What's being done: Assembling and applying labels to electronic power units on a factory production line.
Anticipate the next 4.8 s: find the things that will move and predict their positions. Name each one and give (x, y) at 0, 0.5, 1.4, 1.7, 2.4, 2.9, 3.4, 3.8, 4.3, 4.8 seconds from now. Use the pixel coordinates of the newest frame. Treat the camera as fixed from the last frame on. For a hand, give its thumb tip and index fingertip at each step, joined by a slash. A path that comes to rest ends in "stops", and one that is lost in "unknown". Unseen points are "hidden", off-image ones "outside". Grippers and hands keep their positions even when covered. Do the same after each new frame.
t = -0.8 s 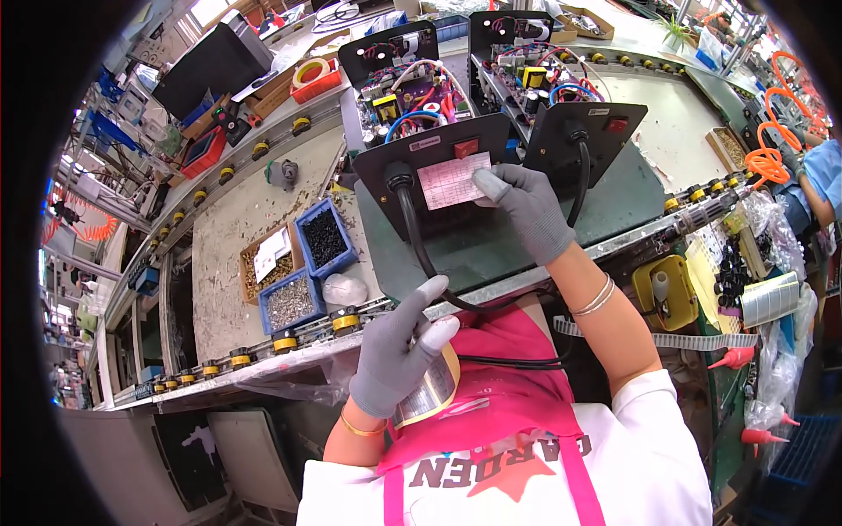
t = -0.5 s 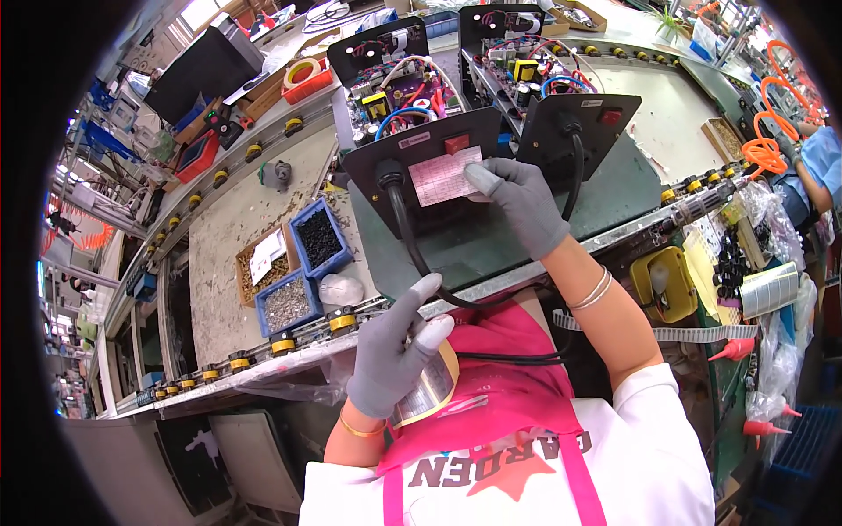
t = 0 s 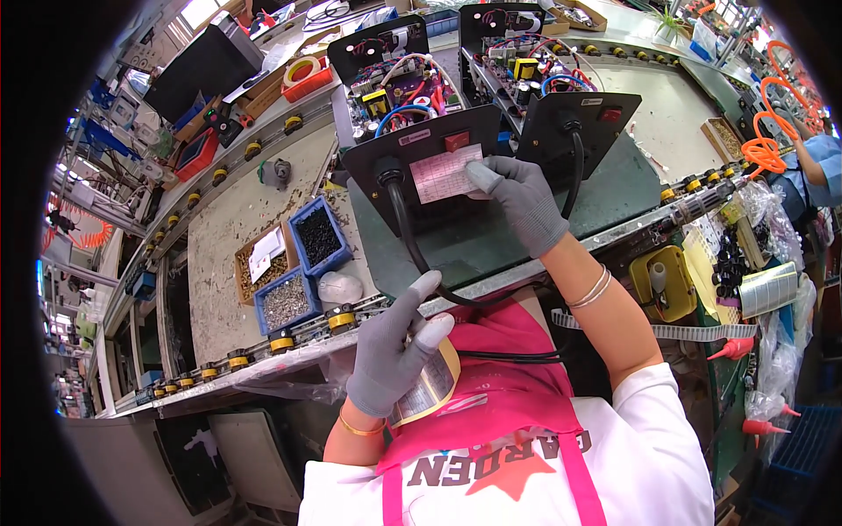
silver printed label: hidden hidden hidden hidden (605, 225) (596, 233) (625, 151) (607, 138) stops
yellow label backing sheet: (428, 383) (437, 383) (511, 326) (509, 324) (517, 275) (520, 354) (510, 339) (512, 334) stops
left hand: (449, 324)/(430, 277) (454, 330)/(437, 283) (517, 325)/(499, 261) (506, 325)/(495, 287) (499, 308)/(476, 271) (557, 315)/(529, 298) (534, 296)/(518, 247) (530, 292)/(514, 245) stops
right hand: (474, 169)/(464, 169) (465, 163)/(476, 174) (537, 282)/(530, 267) (527, 307)/(522, 275) (617, 209)/(604, 208) (607, 228)/(599, 223) (622, 156)/(609, 164) (607, 141)/(593, 145) stops

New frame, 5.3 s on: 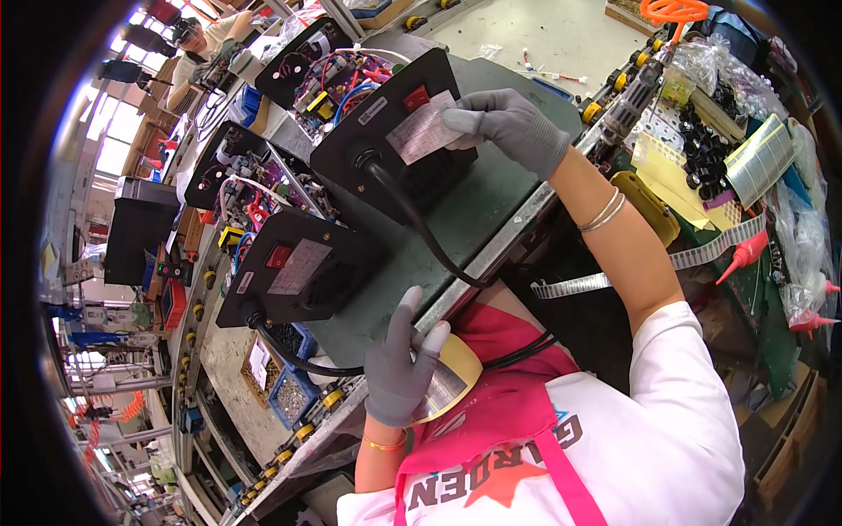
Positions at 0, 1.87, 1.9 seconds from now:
yellow label backing sheet: (447, 379) (723, 123) (743, 126)
left hand: (443, 331)/(412, 292) (433, 359)/(387, 322) (428, 359)/(384, 322)
right hand: (449, 114)/(442, 123) (713, 169)/(718, 149) (737, 163)/(743, 147)

